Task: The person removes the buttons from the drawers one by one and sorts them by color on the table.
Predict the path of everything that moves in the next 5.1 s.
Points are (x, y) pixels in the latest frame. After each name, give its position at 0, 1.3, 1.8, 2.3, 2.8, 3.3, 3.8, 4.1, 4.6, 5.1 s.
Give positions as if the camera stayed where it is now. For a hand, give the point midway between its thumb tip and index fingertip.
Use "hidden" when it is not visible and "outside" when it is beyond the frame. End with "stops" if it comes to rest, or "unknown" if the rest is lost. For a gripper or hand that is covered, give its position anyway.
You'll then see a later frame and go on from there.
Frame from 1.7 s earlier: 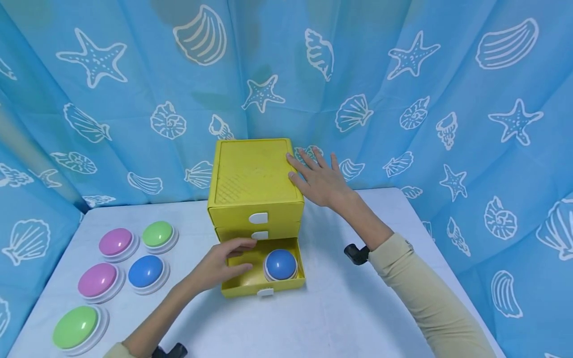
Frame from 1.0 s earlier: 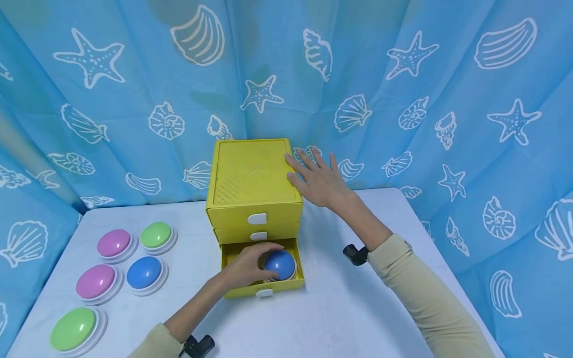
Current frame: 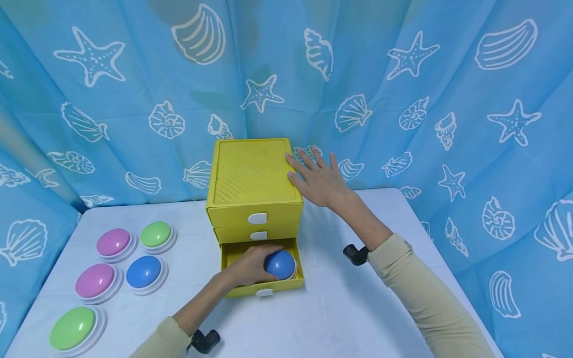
blue button with white base: (280, 265) (260, 262) (212, 271) (171, 293) (142, 310) (133, 320) (130, 322) (128, 320) stops
left hand: (288, 259) (267, 255) (222, 262) (186, 286) (160, 300) (152, 313) (149, 317) (147, 314) stops

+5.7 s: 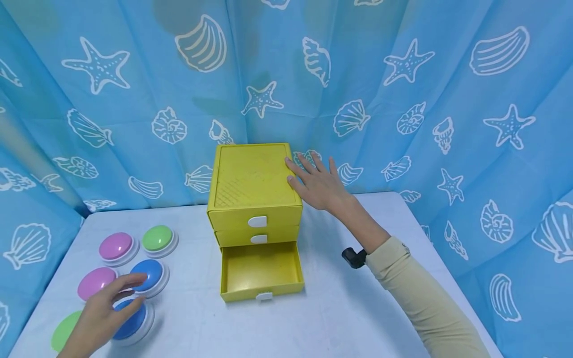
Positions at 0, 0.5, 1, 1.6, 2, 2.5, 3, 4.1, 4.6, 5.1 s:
yellow drawer with white handle: (261, 273) (261, 273) (261, 273) (261, 273) (261, 273) (261, 265) (260, 259) (260, 250) stops
left hand: (160, 283) (203, 280) (236, 292) (264, 298) (265, 294) (265, 283) (264, 271) (263, 253) stops

